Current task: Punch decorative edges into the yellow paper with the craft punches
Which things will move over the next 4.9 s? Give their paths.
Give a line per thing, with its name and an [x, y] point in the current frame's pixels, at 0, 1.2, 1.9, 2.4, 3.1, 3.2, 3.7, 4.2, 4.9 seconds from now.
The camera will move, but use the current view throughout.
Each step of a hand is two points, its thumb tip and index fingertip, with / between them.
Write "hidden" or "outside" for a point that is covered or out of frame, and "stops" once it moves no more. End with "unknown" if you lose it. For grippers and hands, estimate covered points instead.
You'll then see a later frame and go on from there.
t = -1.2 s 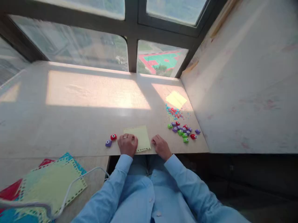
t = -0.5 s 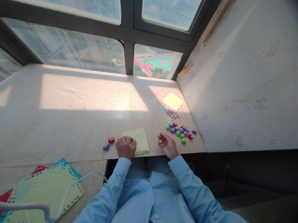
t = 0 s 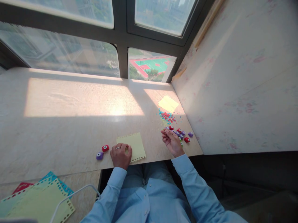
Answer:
green craft punch: [164, 132] [164, 132] [164, 132] [161, 137] [151, 134] [152, 135] [151, 128] [159, 129] [146, 135]
left hand: [128, 146]/[128, 149] [128, 146]/[128, 148] [130, 148]/[130, 149] [134, 147]/[135, 144] [146, 147]/[141, 138] stops
right hand: [166, 131]/[165, 130] [175, 114]/[174, 115] [163, 137]/[163, 132] [160, 139]/[159, 135] [151, 137]/[151, 133] [151, 137]/[152, 134] [151, 130]/[151, 128] [159, 130]/[160, 127] [148, 135]/[145, 134]

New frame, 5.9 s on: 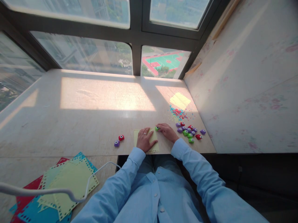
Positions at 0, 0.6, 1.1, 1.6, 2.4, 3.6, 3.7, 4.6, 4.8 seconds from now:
pale yellow paper with punched edges: [147, 141] [147, 141] [147, 142] [150, 142] [151, 142] [154, 141] stops
green craft punch: [157, 129] [157, 130] [156, 131] [158, 130] [160, 130] [164, 129] stops
left hand: [157, 141]/[154, 132] [157, 141]/[153, 133] [156, 143]/[155, 133] [147, 134]/[147, 130] [152, 137]/[152, 132] [156, 137]/[154, 130] stops
right hand: [159, 129]/[155, 127] [157, 132]/[154, 129] [157, 132]/[155, 128] [160, 133]/[159, 128] [162, 132]/[160, 129] [165, 130]/[163, 127] [165, 131]/[163, 128] [168, 127]/[168, 128] [165, 128]/[168, 128]

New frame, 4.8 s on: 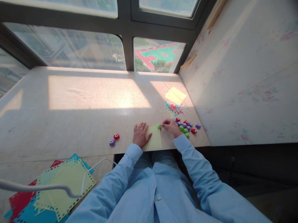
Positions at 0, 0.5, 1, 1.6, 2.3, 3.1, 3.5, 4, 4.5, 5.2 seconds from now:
green craft punch: [159, 127] [159, 126] [160, 127] [160, 127] [160, 127] [161, 124] [166, 122] [167, 122] [165, 127] [165, 131]
right hand: [160, 124]/[163, 125] [159, 125]/[162, 123] [160, 126]/[161, 123] [160, 126]/[160, 124] [158, 126]/[161, 125] [162, 124]/[161, 123] [166, 119]/[167, 121] [170, 120]/[168, 121] [169, 126]/[167, 126] [168, 130]/[167, 130]

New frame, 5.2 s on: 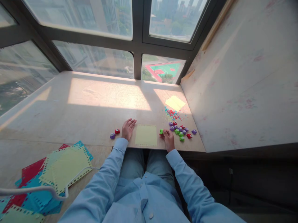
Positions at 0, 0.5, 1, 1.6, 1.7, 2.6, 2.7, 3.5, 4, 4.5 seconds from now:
green craft punch: [161, 132] [143, 133] [133, 127] [135, 127] stops
left hand: [130, 121]/[132, 120] [146, 139]/[144, 130] [134, 128]/[134, 126] [136, 129]/[136, 126] [136, 129]/[136, 126] [136, 128]/[136, 125] [136, 128]/[136, 125] [133, 129]/[135, 125] stops
right hand: [164, 130]/[164, 131] [146, 132]/[147, 134] [153, 135]/[153, 134] [156, 131]/[158, 128] [157, 130]/[159, 128] [156, 128]/[153, 127] [155, 128]/[153, 127] [156, 126]/[153, 125] stops

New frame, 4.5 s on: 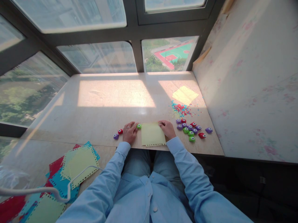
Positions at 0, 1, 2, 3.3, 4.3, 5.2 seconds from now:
left hand: [136, 128]/[138, 123] [138, 128]/[138, 124] [139, 128]/[139, 124] [137, 126]/[138, 124] [135, 124]/[136, 122] [142, 121]/[137, 126]
right hand: [160, 124]/[157, 123] [151, 134]/[149, 129] [152, 134]/[148, 130] [156, 134]/[155, 127] [163, 129]/[161, 126] [164, 128]/[162, 127]

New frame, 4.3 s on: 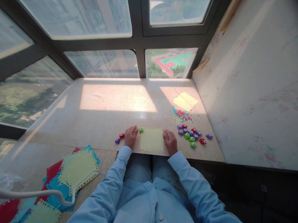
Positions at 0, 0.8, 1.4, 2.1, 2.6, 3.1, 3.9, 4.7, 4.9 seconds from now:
green craft punch: [141, 130] [141, 130] [142, 130] [138, 131] [138, 130] [123, 125] [120, 127] stops
left hand: [137, 128]/[137, 126] [144, 126]/[139, 130] [144, 125]/[140, 129] [138, 125]/[136, 128] [140, 130]/[140, 126] [124, 124]/[124, 121] [138, 130]/[138, 131] stops

